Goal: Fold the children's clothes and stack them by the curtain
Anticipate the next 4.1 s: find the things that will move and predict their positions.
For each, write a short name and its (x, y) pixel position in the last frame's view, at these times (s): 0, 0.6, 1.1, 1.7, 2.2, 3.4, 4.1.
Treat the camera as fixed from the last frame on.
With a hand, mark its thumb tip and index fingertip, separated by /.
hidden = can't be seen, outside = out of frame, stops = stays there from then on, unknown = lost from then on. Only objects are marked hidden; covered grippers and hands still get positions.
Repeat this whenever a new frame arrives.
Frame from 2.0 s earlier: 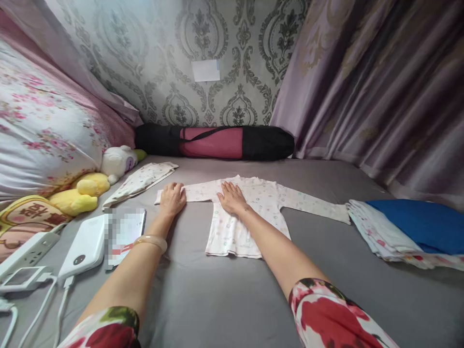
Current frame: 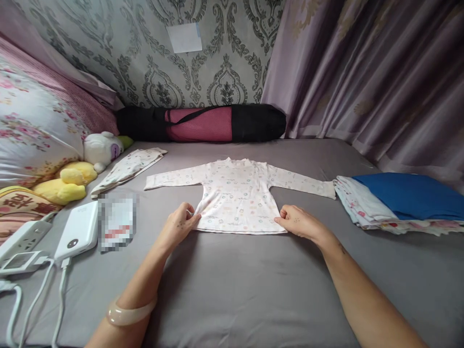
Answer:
left hand: (199, 214)/(193, 215) (208, 195)/(200, 193) (202, 197)/(208, 192) (229, 191)/(231, 185) (261, 192)/(263, 188) (313, 231)/(303, 212) (266, 202)/(271, 193)
right hand: (278, 218)/(283, 223) (248, 195)/(245, 190) (219, 209)/(220, 193) (240, 208)/(236, 216) (278, 186)/(273, 185) (295, 178)/(289, 176) (324, 188)/(319, 183)

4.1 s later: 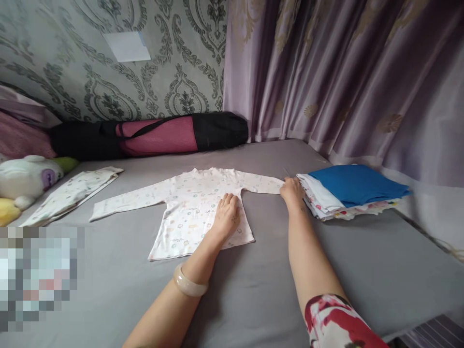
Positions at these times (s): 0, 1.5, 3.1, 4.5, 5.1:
left hand: (235, 209)/(238, 199) (236, 184)/(238, 177) (200, 176)/(196, 172) (190, 181)/(195, 173) (200, 186)/(201, 179)
right hand: (286, 187)/(283, 182) (268, 155)/(272, 153) (205, 178)/(202, 177) (199, 190)/(199, 181) (214, 182)/(225, 174)

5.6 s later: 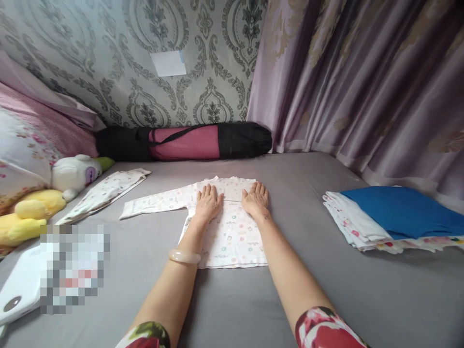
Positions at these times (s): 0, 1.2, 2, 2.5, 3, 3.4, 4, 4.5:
left hand: (221, 195)/(215, 187) (229, 193)/(226, 185) (187, 198)/(185, 189) (143, 206)/(137, 205) (144, 208)/(129, 209) (143, 210)/(132, 210) (131, 190)/(135, 188) (154, 174)/(165, 165)
right hand: (246, 190)/(257, 183) (233, 193)/(233, 184) (231, 193)/(232, 185) (201, 197)/(207, 185) (199, 200)/(205, 189) (196, 200)/(201, 189) (186, 199)/(194, 188) (191, 190)/(195, 184)

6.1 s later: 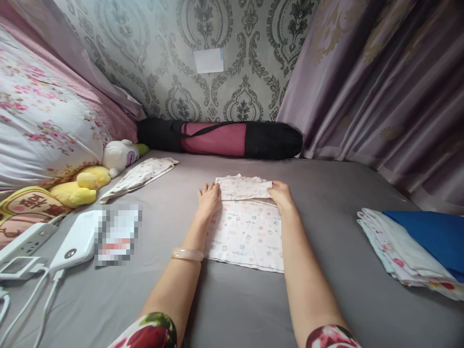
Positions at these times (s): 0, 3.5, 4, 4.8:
right hand: (267, 190)/(268, 182) (226, 225)/(235, 213) (226, 226)/(234, 215) (246, 193)/(249, 185)

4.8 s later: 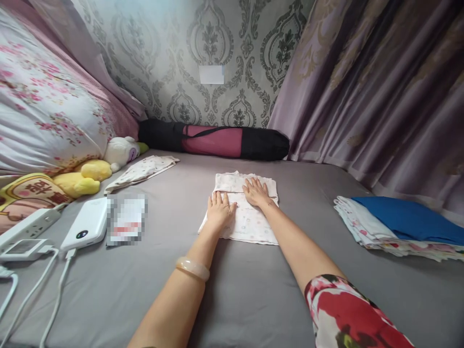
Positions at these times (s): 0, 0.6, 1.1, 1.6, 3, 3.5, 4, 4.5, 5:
left hand: (234, 203)/(225, 194) (234, 204)/(222, 194) (216, 197)/(218, 191) (218, 198)/(221, 192) (230, 204)/(232, 202) (231, 200)/(227, 198) (226, 199)/(224, 197) (229, 202)/(224, 195) (239, 213)/(241, 206)
right hand: (244, 186)/(246, 180) (228, 185)/(230, 177) (215, 182)/(216, 175) (220, 177)/(223, 171) (241, 177)/(247, 174) (251, 184)/(255, 178) (251, 185)/(254, 180) (259, 189)/(263, 182) (245, 217)/(245, 204)

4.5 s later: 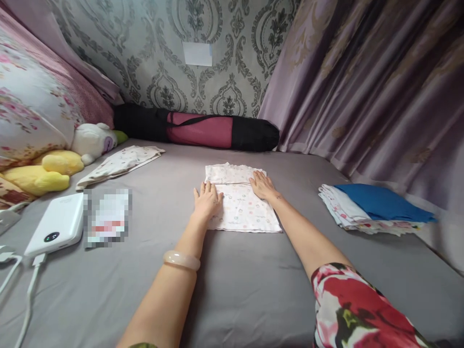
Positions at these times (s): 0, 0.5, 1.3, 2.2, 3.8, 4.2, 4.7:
white patterned child's long-sleeve shirt: (237, 198) (237, 198) (237, 198) (240, 200) (238, 179) stops
left hand: (221, 193)/(216, 186) (232, 204)/(233, 197) (237, 210)/(236, 202) (234, 231)/(230, 234) (210, 166)/(210, 170) (213, 163)/(211, 166) (213, 164)/(210, 167)
right hand: (250, 180)/(254, 173) (238, 208)/(237, 195) (240, 216)/(239, 203) (253, 231)/(248, 230) (266, 172)/(263, 172) stops

